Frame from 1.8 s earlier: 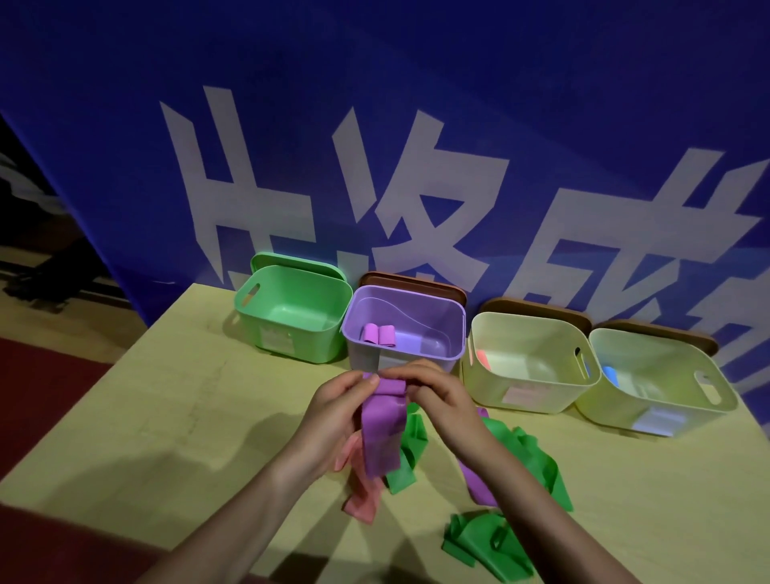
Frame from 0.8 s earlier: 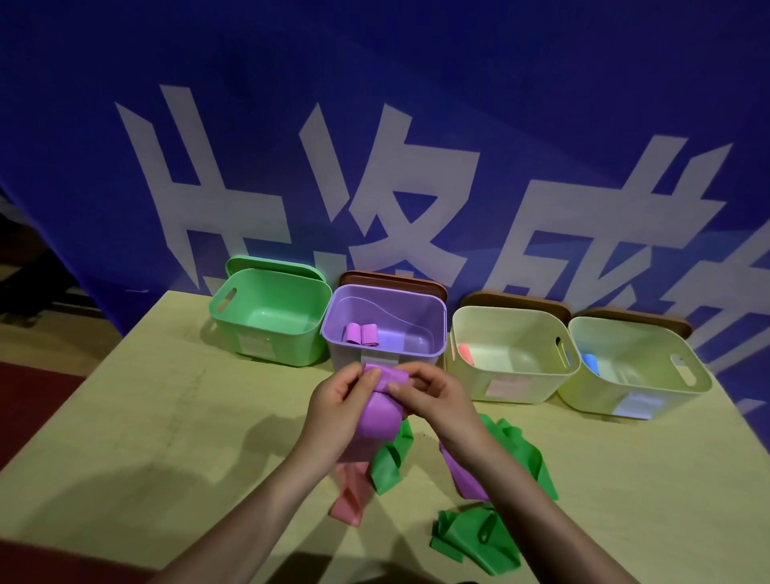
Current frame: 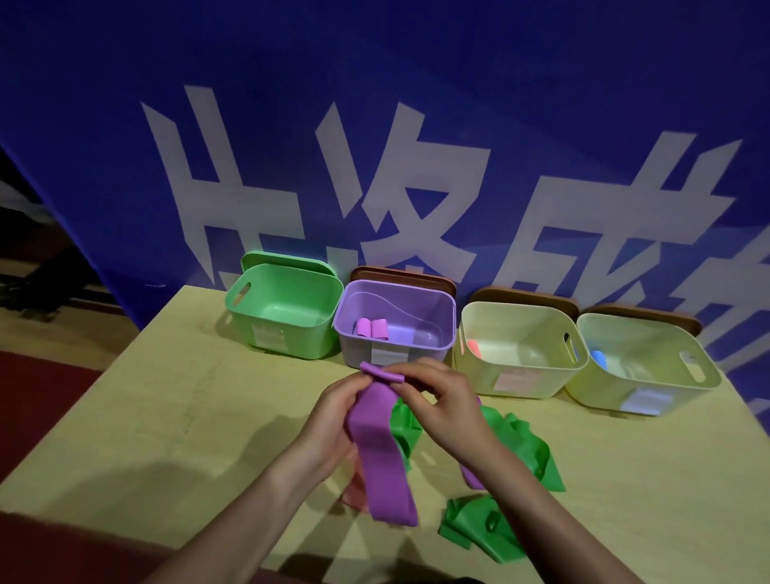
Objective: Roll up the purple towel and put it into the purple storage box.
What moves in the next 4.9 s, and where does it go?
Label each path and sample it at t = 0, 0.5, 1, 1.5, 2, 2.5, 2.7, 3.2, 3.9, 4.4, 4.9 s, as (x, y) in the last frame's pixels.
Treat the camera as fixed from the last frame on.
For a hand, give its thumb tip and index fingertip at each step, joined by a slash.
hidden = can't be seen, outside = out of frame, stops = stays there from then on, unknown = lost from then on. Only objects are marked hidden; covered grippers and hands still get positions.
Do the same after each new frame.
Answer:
purple towel strip: (379, 443) (397, 412) (406, 401) (400, 414) (406, 411) (403, 392) (402, 394) (399, 390) (405, 396) (411, 391) (415, 396)
left hand: (370, 375)/(394, 373) (389, 377)/(406, 369) (405, 365)/(411, 372) (397, 365)/(414, 367) (384, 358)/(414, 359) (397, 360)/(412, 352) (397, 359)/(409, 353) (403, 354)/(402, 361) (402, 357)/(423, 367) (410, 369)/(419, 355) (405, 360)/(423, 357)
right hand: (394, 382)/(384, 366) (416, 372)/(402, 356) (414, 372)/(417, 378) (417, 366)/(413, 366) (420, 368)/(408, 354) (421, 363)/(411, 344) (417, 367)/(414, 359) (413, 366)/(422, 371) (425, 373)/(413, 355) (420, 371)/(423, 368) (424, 372)/(418, 363)

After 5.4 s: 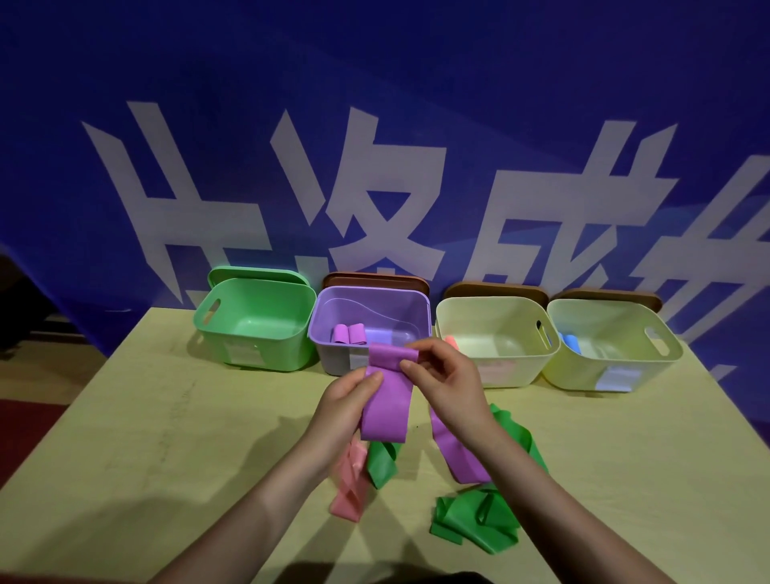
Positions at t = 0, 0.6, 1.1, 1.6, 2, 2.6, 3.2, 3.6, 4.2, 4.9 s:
purple towel strip: (389, 395) (384, 392) (387, 397) (383, 388) (380, 384) (385, 385) (382, 372) (368, 371) (377, 362) (379, 350)
left hand: (380, 375)/(395, 372) (377, 365)/(388, 360) (383, 378)/(389, 369) (359, 353)/(385, 357) (366, 370)/(377, 364) (372, 377)/(385, 361) (371, 371)/(384, 375) (365, 367)/(374, 355) (374, 368)/(379, 347) (377, 353)/(382, 339)
right hand: (402, 363)/(402, 354) (422, 374)/(394, 359) (388, 380)/(397, 379) (390, 375)/(387, 351) (399, 376)/(383, 356) (392, 377)/(389, 376) (389, 373)/(385, 352) (386, 370)/(373, 359) (386, 373)/(386, 368) (377, 356)/(377, 351)

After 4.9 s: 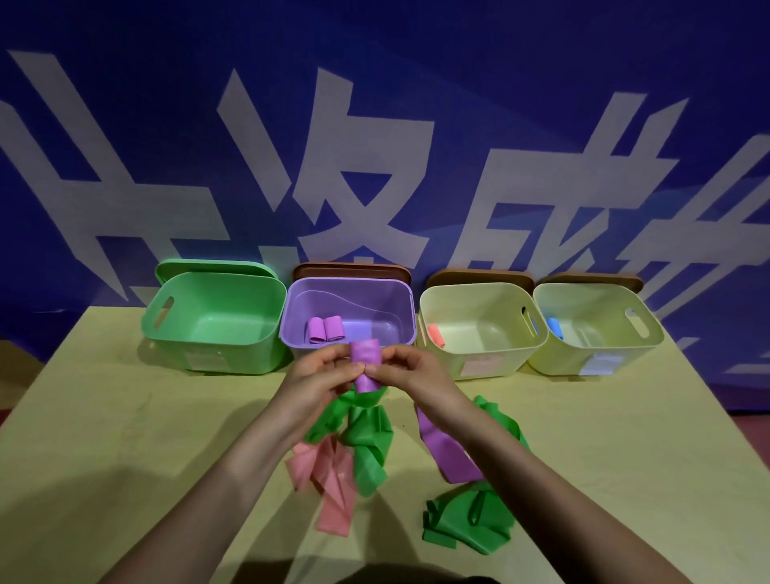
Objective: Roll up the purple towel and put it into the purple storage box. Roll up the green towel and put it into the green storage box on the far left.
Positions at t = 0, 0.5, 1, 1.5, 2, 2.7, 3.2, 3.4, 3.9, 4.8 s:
purple towel strip: (366, 364) (346, 300) (348, 323) stops
green towel strip: (368, 446) (368, 446) (368, 446) (368, 446) (368, 446) (368, 446) (368, 446) (368, 446) (370, 446) (376, 403)
left hand: (365, 369)/(369, 352) (340, 302)/(347, 295) (294, 304)/(290, 287) (295, 305)/(291, 285) (296, 308)/(292, 286) (295, 307)/(290, 286) (305, 305)/(308, 287) (333, 329)/(340, 311) (362, 435)/(359, 414) (349, 369)/(357, 369)
right hand: (364, 372)/(365, 366) (345, 305)/(342, 305) (347, 323)/(355, 327) (342, 328)/(351, 331) (345, 325)/(353, 331) (359, 311)/(363, 319) (365, 291)/(364, 302) (383, 301)/(380, 307) (425, 442)/(423, 451) (401, 389)/(390, 397)

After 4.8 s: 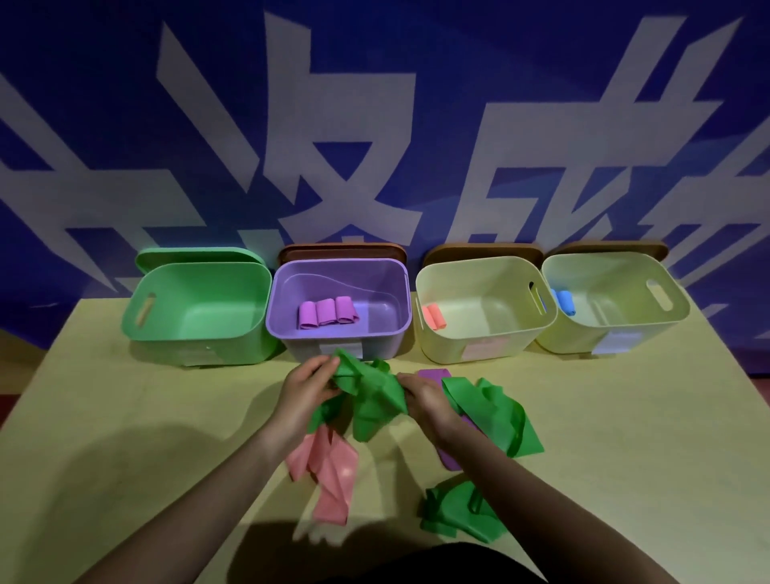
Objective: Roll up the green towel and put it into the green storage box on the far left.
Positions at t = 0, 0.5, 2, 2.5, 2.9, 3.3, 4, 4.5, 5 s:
green towel strip: (371, 393) (345, 401) (313, 394) (335, 406) (344, 400) (331, 395) (327, 387) (345, 400) (323, 429)
left hand: (336, 362)/(346, 361) (341, 352)/(345, 368) (198, 368)/(204, 365) (239, 380)/(256, 376) (265, 401)/(276, 402) (236, 391)/(257, 384) (300, 356)/(310, 347) (295, 384)/(303, 359) (308, 377)/(320, 368)
right hand: (394, 380)/(382, 390) (354, 404)/(358, 401) (413, 412)/(407, 429) (435, 367)/(417, 373) (425, 357)/(400, 358) (423, 353)/(410, 359) (327, 424)/(323, 402) (340, 360)/(330, 368) (377, 348)/(392, 385)

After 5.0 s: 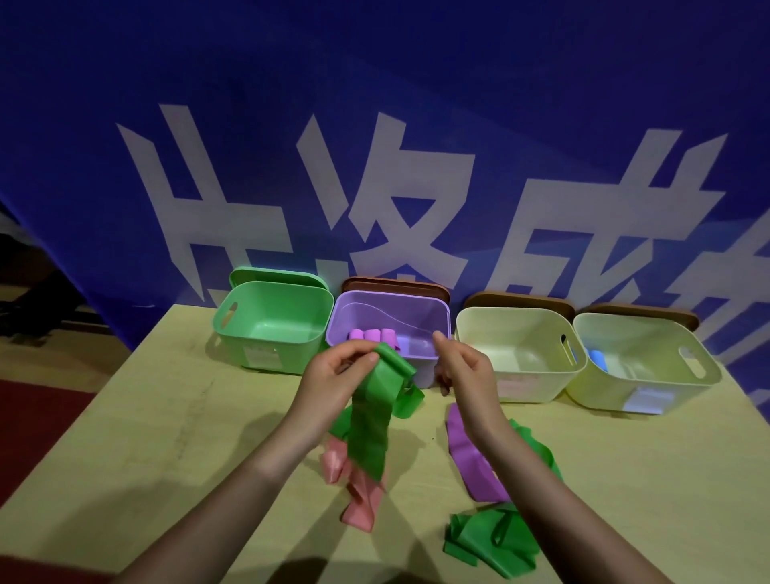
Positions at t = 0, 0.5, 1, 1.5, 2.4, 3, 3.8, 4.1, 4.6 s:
green towel strip: (375, 407) (390, 398) (383, 389) (383, 386) (333, 363) (372, 408) (375, 381) (384, 389) (390, 394)
left hand: (374, 355)/(385, 348) (360, 353)/(371, 354) (371, 343)/(380, 334) (363, 329)/(375, 328) (255, 299)/(260, 293) (347, 382)/(338, 388) (323, 358)/(349, 357) (353, 354)/(377, 354) (345, 372)/(362, 382)
right hand: (431, 334)/(437, 374) (396, 369)/(408, 368) (393, 395)/(387, 387) (399, 386)/(408, 358) (388, 415)/(384, 421) (425, 410)/(423, 398) (450, 381)/(451, 382) (447, 390)/(449, 399) (449, 394)/(441, 379)

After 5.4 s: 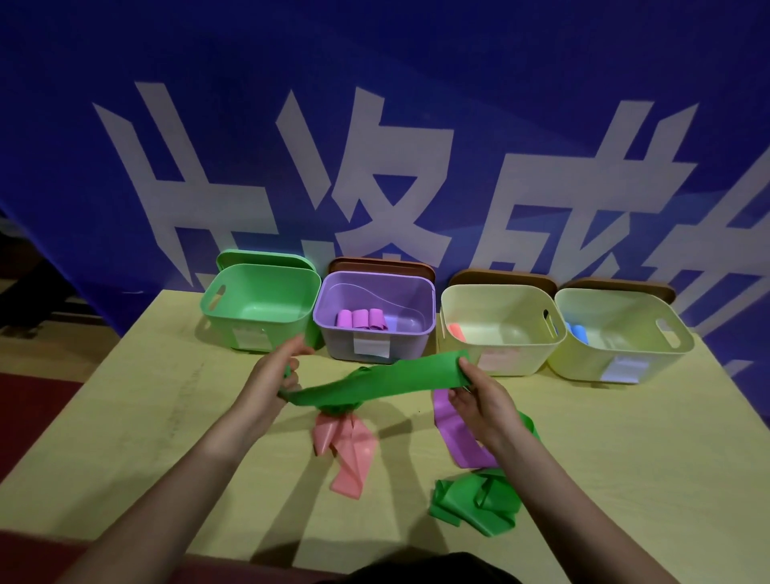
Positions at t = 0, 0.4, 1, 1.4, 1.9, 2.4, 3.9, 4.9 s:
green towel strip: (379, 379) (367, 394) (392, 360) (386, 358) (408, 360) (412, 373) (403, 392) (399, 399)
left hand: (300, 338)/(318, 354) (334, 339)/(354, 328) (369, 326)/(379, 315) (392, 334)/(403, 331) (396, 407)/(401, 409) (378, 456)/(379, 465) (403, 338)/(416, 334) (402, 331)/(417, 339)
right hand: (455, 364)/(447, 365) (443, 387)/(447, 377) (392, 340)/(398, 344) (405, 305)/(405, 309) (436, 299)/(434, 301) (447, 298)/(448, 303) (433, 343)/(405, 331) (410, 339)/(408, 335)

